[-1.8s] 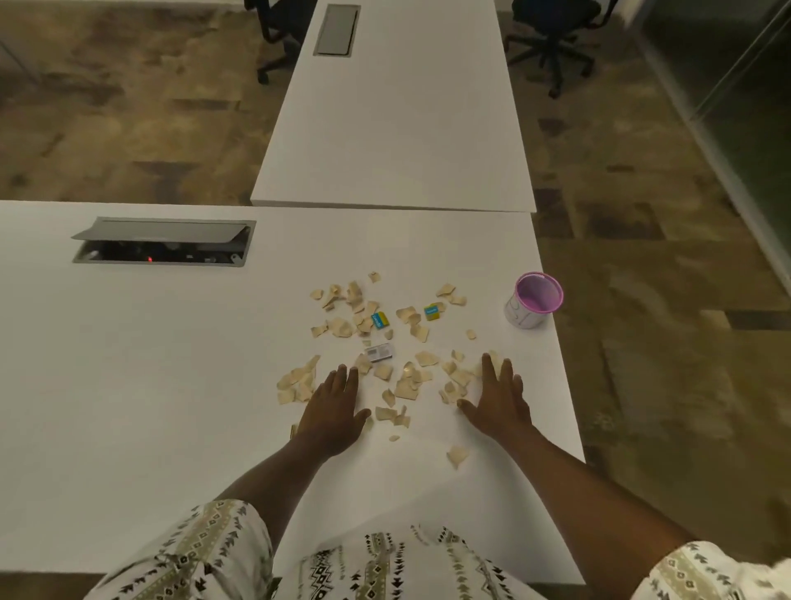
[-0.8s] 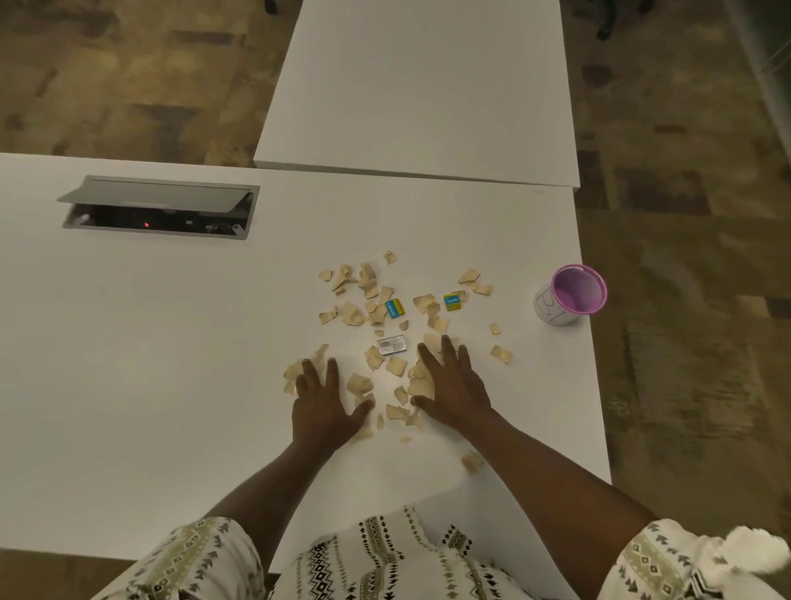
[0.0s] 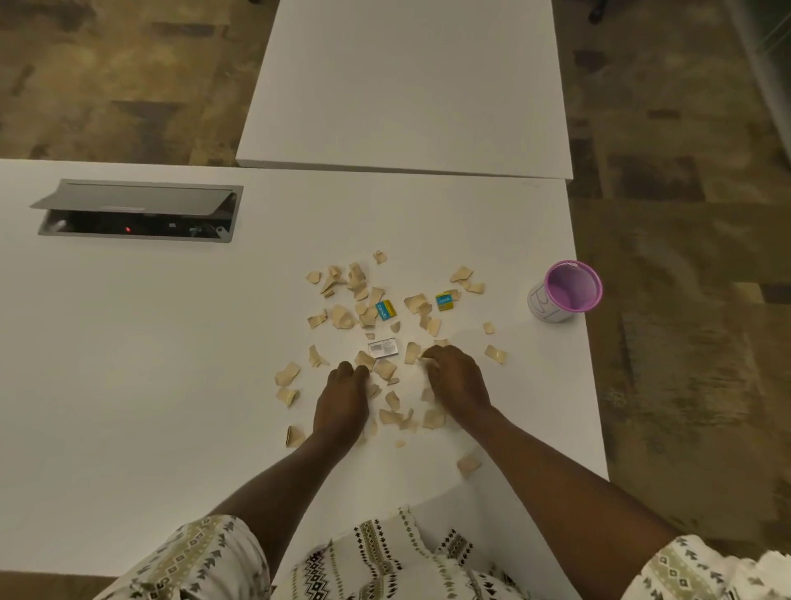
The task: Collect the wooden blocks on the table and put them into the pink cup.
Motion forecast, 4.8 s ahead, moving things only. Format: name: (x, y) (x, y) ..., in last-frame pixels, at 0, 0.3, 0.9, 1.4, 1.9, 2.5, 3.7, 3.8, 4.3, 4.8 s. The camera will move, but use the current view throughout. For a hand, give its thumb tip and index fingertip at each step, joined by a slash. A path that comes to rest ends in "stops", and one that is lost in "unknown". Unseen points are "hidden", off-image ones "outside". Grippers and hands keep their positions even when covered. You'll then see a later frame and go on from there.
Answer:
handful of wooden pieces: (430, 361) (442, 346) (470, 336) (584, 286) (574, 289) (563, 293) stops
handful of wooden pieces: hidden hidden hidden hidden hidden hidden (422, 392) (426, 391) (411, 390) (439, 387)
left hand: (358, 389)/(365, 375) (368, 366)/(380, 354) (426, 334)/(433, 322) (543, 271)/(555, 261) (577, 239)/(583, 267) (467, 324)/(461, 342) (380, 424)/(359, 399) (386, 426)/(361, 390) (375, 442)/(383, 407) (377, 409)/(381, 400)
right hand: (434, 364)/(426, 361) (440, 354)/(441, 335) (476, 335)/(473, 323) (587, 282)/(592, 274) (604, 277)/(592, 281) (504, 361)/(510, 359) (430, 420)/(439, 394) (428, 418)/(432, 373) (419, 417)/(405, 397) (447, 392)/(445, 393)

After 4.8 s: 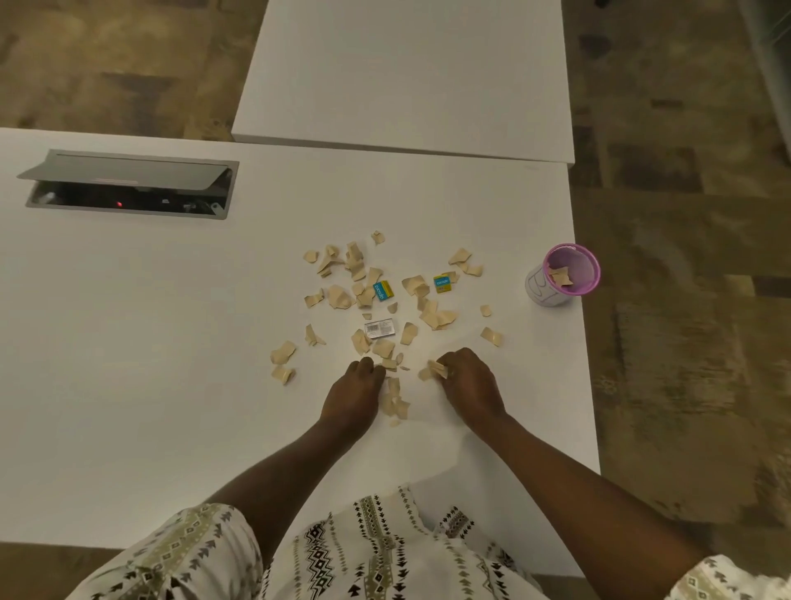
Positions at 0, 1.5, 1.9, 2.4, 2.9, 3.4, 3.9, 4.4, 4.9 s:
handful of wooden pieces: (435, 369) (585, 262) (562, 279) stops
handful of wooden pieces: hidden hidden hidden hidden hidden (385, 368) (412, 355) (440, 343) (487, 314)
left hand: (373, 388)/(377, 380) (558, 254)/(562, 257) (561, 267)/(576, 260) (478, 301)/(476, 291) (331, 364)/(295, 339) (362, 408)/(339, 353) (348, 410)/(351, 396) (363, 371)/(373, 367) (418, 330)/(427, 327)
right hand: (443, 373)/(441, 374) (591, 268)/(592, 267) (589, 268)/(593, 261) (505, 322)/(509, 315) (430, 363)/(429, 348) (400, 405)/(375, 358) (424, 399)/(410, 392) (436, 348)/(433, 344) (482, 315)/(481, 307)

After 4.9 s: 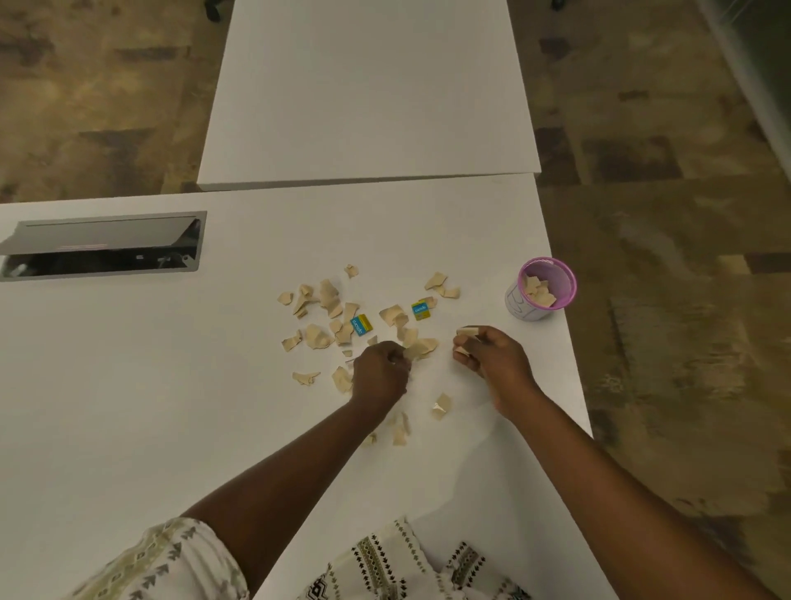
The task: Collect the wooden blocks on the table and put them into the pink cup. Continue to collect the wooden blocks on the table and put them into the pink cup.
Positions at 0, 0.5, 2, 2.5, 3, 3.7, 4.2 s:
white barcode wrapper piece: (361, 365) (361, 365) (361, 365) (361, 365) (361, 365) (355, 379) (360, 399)
handful of wooden pieces: (466, 339) (561, 272) (537, 288) stops
handful of wooden pieces: hidden hidden hidden hidden (388, 408) (383, 405) (377, 420)
left hand: (398, 364)/(407, 359) (507, 279)/(517, 281) (345, 393)/(315, 368) (353, 433)/(304, 398) (379, 445)/(350, 393) (364, 438)/(362, 402) (356, 432)/(345, 402)
right hand: (460, 342)/(459, 333) (556, 275)/(555, 270) (412, 350)/(421, 317) (433, 379)/(437, 338) (400, 428)/(392, 379) (406, 432)/(383, 408) (395, 431)/(375, 419)

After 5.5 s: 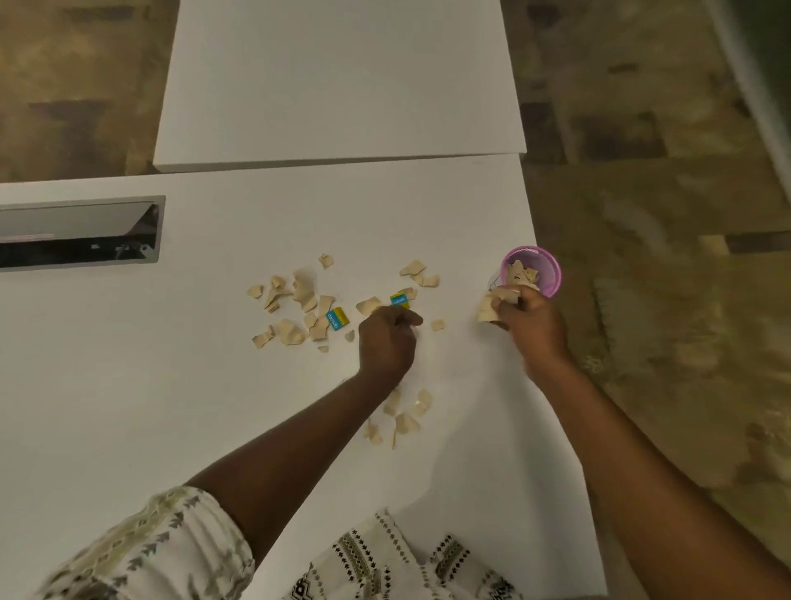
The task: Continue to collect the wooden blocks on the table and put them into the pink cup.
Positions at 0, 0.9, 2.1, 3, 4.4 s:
handful of wooden pieces: (498, 303) (520, 270) (524, 279) stops
handful of wooden pieces: (400, 419) (400, 419) (397, 409) (358, 424) (431, 368)
left hand: (400, 329)/(421, 325) (503, 271)/(504, 278) (408, 438)/(395, 370) (330, 430)/(337, 420) (368, 393)/(378, 384)
right hand: (495, 304)/(494, 291) (527, 273)/(522, 274) (458, 356)/(458, 309) (367, 440)/(358, 386) (427, 365)/(424, 356)

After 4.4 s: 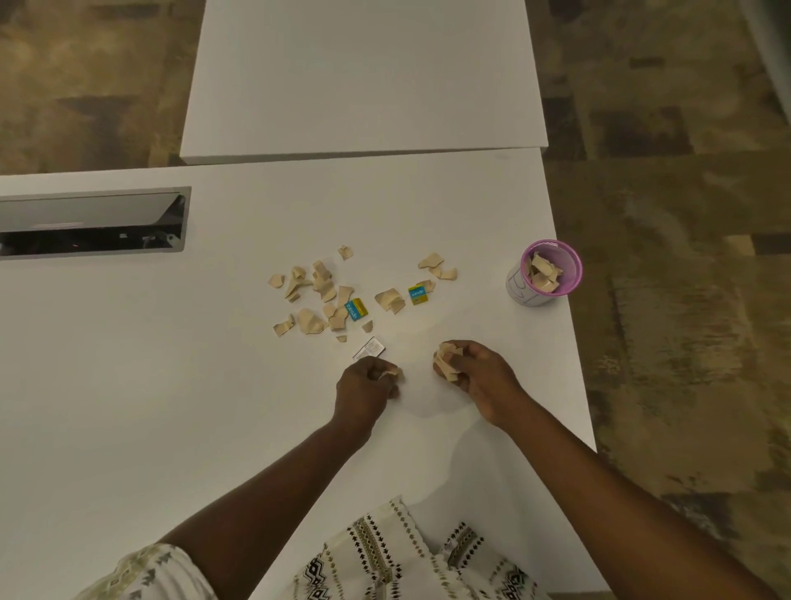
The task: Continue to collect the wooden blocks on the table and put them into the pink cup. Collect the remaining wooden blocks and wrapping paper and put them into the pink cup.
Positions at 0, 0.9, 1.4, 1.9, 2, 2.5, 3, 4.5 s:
handful of wooden pieces: (447, 360) (557, 267) (550, 269) (550, 269) (550, 269) (550, 269) (550, 269) hidden
handful of wooden pieces: hidden hidden hidden (336, 311) (336, 311) (336, 311) (332, 314) (561, 267)
left hand: (385, 383)/(395, 374) (547, 267)/(546, 259) (489, 298)/(488, 301) (335, 411)/(331, 419) (335, 429)/(323, 426) (356, 399)/(320, 363) (336, 350)/(313, 317) (498, 269)/(507, 262)
right hand: (444, 356)/(441, 348) (603, 258)/(585, 258) (531, 275)/(521, 272) (405, 391)/(401, 393) (391, 406)/(388, 407) (348, 364)/(343, 351) (337, 338)/(327, 302) (542, 263)/(551, 258)

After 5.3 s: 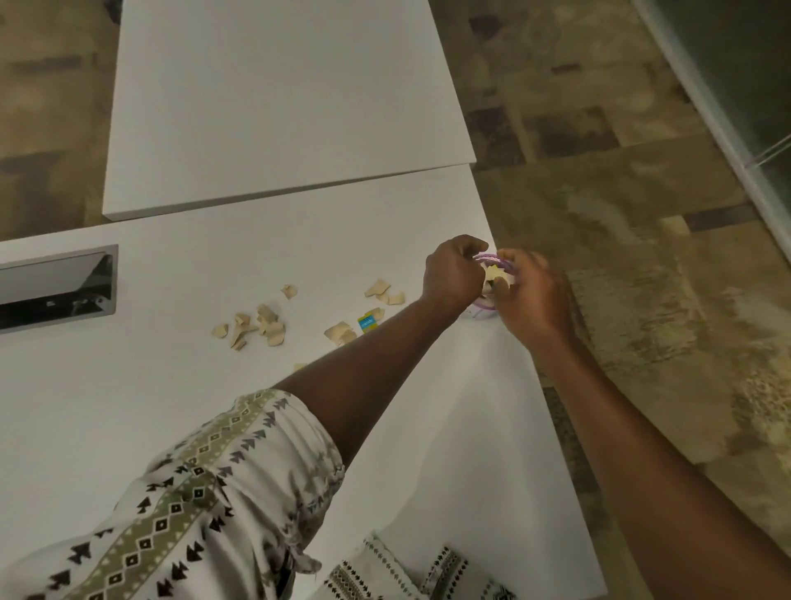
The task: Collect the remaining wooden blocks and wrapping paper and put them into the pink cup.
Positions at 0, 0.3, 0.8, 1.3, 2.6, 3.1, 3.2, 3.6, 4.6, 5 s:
blue and yellow wrapper piece: (367, 323) (367, 323) (367, 323) (367, 323) (362, 340) (386, 344) (394, 339) (490, 281) hidden hidden
white barcode wrapper piece: (326, 392) (326, 392) (326, 392) (326, 392) (339, 391) (337, 394) (342, 387) (429, 302) (477, 278) (477, 278)
handful of wooden pieces: (497, 277) (486, 274) (483, 278) (489, 277) (484, 289) (484, 289) (484, 289) hidden hidden hidden
left hand: (469, 269)/(483, 250) (428, 284)/(440, 272) (452, 354)/(455, 317) (462, 356)/(460, 316) (330, 407)/(330, 390) (333, 413)/(329, 398) (339, 406)/(334, 390) (424, 318)/(425, 294) (463, 300)/(461, 267) (329, 355)/(318, 328)
right hand: (500, 282)/(500, 257) (464, 325)/(474, 283) (463, 318)/(472, 281) (474, 311)/(472, 283) (386, 344)/(372, 339) (399, 349)/(390, 346) (403, 344)/(395, 340) (489, 287)/(487, 278) (489, 281)/(492, 265) (388, 344)/(394, 315)

